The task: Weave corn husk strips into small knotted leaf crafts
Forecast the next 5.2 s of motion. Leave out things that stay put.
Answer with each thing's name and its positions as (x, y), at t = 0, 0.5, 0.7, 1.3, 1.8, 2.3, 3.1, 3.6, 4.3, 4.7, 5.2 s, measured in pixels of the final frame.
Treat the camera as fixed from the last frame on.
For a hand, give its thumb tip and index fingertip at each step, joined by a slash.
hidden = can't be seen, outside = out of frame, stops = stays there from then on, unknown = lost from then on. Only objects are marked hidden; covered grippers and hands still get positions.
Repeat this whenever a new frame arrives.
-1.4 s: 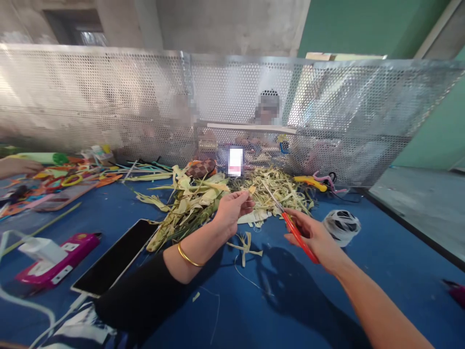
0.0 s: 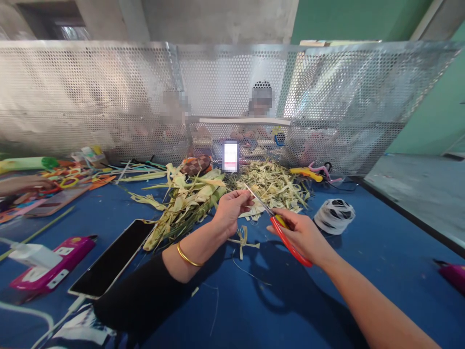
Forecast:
scissors with red and yellow handles: (277, 223) (279, 222) (278, 225) (285, 238) (285, 238) (285, 238) (285, 238) (285, 238) (285, 238) (285, 238) (318, 273)
small corn husk strip: (249, 191) (250, 192) (250, 192) (273, 208) (280, 216) (270, 205) (281, 220) (288, 247) (276, 242) (274, 236) (272, 233)
white thread spool: (334, 216) (334, 216) (334, 216) (334, 216) (334, 216) (334, 216) (334, 216) (334, 216) (321, 211) (350, 218) (350, 218)
left hand: (253, 192)/(251, 197) (252, 190)/(250, 195) (253, 190)/(252, 196) (273, 206)/(272, 211) (279, 216)/(276, 220) (271, 202)/(269, 207) (280, 218)/(280, 227) (288, 241)/(292, 251) (278, 243)/(277, 248) (275, 235)/(275, 239) (273, 231)/(270, 237)
right hand: (269, 227)/(265, 215) (273, 224)/(273, 213) (276, 228)/(276, 217) (273, 216)/(275, 213) (276, 219)/(281, 225) (304, 206)/(299, 201) (311, 219)/(306, 219) (288, 276)/(282, 282) (318, 202)/(327, 197) (317, 222)/(317, 220) (345, 294)/(323, 254)

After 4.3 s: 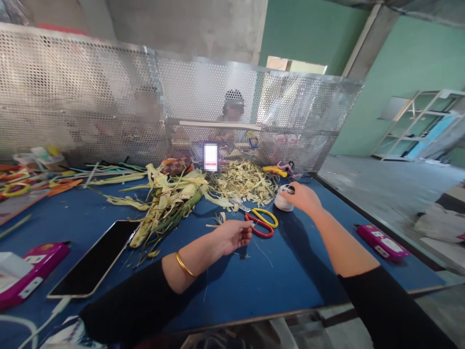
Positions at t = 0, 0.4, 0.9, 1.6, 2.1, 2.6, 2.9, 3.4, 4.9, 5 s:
scissors with red and yellow handles: (257, 219) (257, 219) (282, 239) (292, 232) (290, 237) (296, 237) stops
small corn husk strip: (252, 224) (250, 220) (249, 218) (250, 220) (256, 218) (239, 230) (230, 230) (223, 212) hidden hidden
white thread spool: (285, 198) (302, 199) stops
length of thin white thread: hidden hidden hidden (260, 216) (257, 224) (253, 233) (247, 242) (229, 252) stops
left hand: (253, 225)/(253, 228) (251, 219)/(252, 222) (250, 217)/(247, 221) (250, 219)/(249, 224) (259, 216)/(253, 221) (247, 226)/(239, 230) (233, 228)/(226, 236) (225, 211)/(222, 217) (227, 222)/(230, 223) (226, 223)/(231, 223)
right hand: (283, 192)/(289, 188) (281, 206)/(282, 205) (301, 254)/(287, 230) (284, 224)/(287, 234) (289, 234)/(289, 232) (268, 233)/(266, 241) (271, 228)/(260, 219) (223, 214)/(227, 216) (228, 223)/(232, 226) (228, 223)/(232, 226)

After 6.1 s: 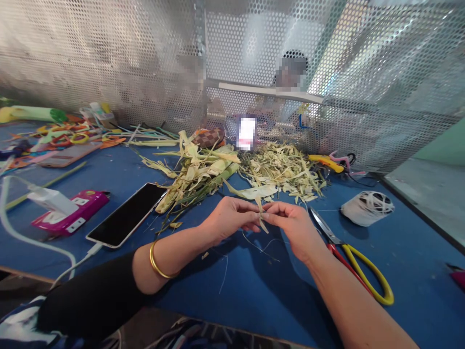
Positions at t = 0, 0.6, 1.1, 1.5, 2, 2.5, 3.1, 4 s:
left hand: (263, 217)/(267, 218) (262, 218)/(264, 220) (262, 219)/(264, 220) (257, 211)/(259, 213) (264, 224)/(263, 228) (267, 218)/(267, 218) (270, 215)/(266, 213) (265, 216)/(260, 217)
right hand: (260, 215)/(266, 219) (261, 211)/(265, 218) (261, 213)/(266, 219) (264, 219)/(257, 217) (262, 216)/(264, 221) (269, 207)/(269, 212) (268, 207)/(268, 211) (267, 212)/(254, 209)

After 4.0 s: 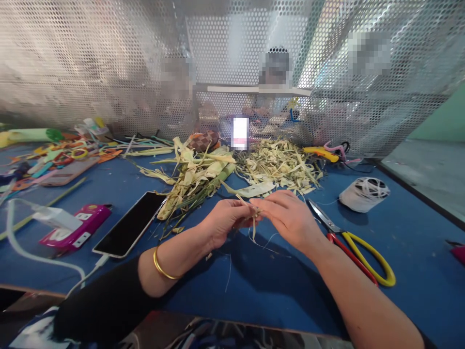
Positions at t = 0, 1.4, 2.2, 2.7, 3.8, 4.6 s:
left hand: (262, 212)/(258, 214) (261, 213)/(258, 217) (266, 215)/(262, 221) (260, 215)/(259, 219) (267, 220)/(264, 224) (263, 217)/(262, 221)
right hand: (264, 209)/(251, 206) (261, 212)/(257, 216) (262, 209)/(266, 219) (262, 209)/(260, 211) (262, 207)/(272, 223) (261, 206)/(268, 223)

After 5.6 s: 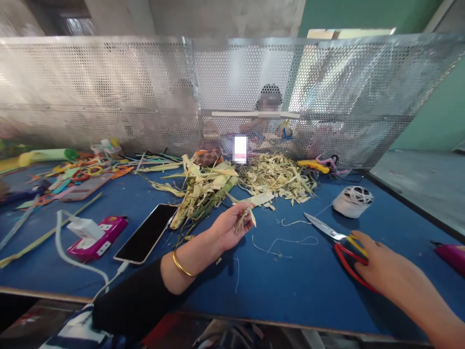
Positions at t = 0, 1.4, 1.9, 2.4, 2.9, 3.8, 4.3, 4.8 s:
scissors with red and yellow handles: (343, 244) (288, 239) (287, 239) (287, 237) (287, 238) (289, 240) (339, 239) (346, 244)
knotted corn husk craft: (245, 219) (249, 224) (247, 225) (246, 225) (246, 226) (247, 225) (254, 217) (261, 222)
left hand: (250, 206)/(252, 205) (254, 211)/(257, 209) (254, 210)/(257, 209) (252, 211)/(254, 209) (253, 212)/(255, 209) (254, 213)/(255, 212) (259, 211)/(255, 211) (267, 217)/(260, 216)
right hand: (359, 256)/(348, 235) (286, 247)/(286, 226) (284, 248)/(283, 225) (280, 249)/(284, 222) (282, 249)/(283, 221) (284, 248)/(284, 226) (332, 241)/(341, 234) (285, 220)/(278, 216)

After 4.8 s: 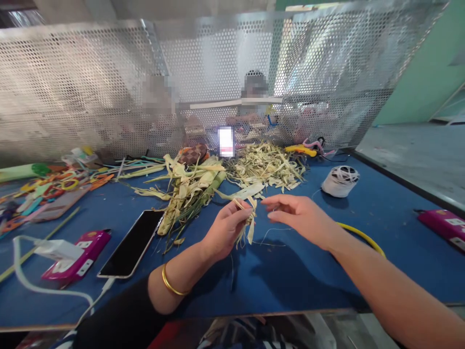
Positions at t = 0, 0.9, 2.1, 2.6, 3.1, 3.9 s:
left hand: (254, 211)/(248, 211) (259, 210)/(258, 215) (261, 217)/(258, 224) (260, 219)/(258, 226) (263, 223)/(264, 224) (255, 215)/(254, 220)
right hand: (273, 212)/(266, 208) (257, 206)/(262, 211) (266, 213)/(261, 221) (259, 214)/(262, 224) (259, 215)/(270, 227) (258, 215)/(253, 215)

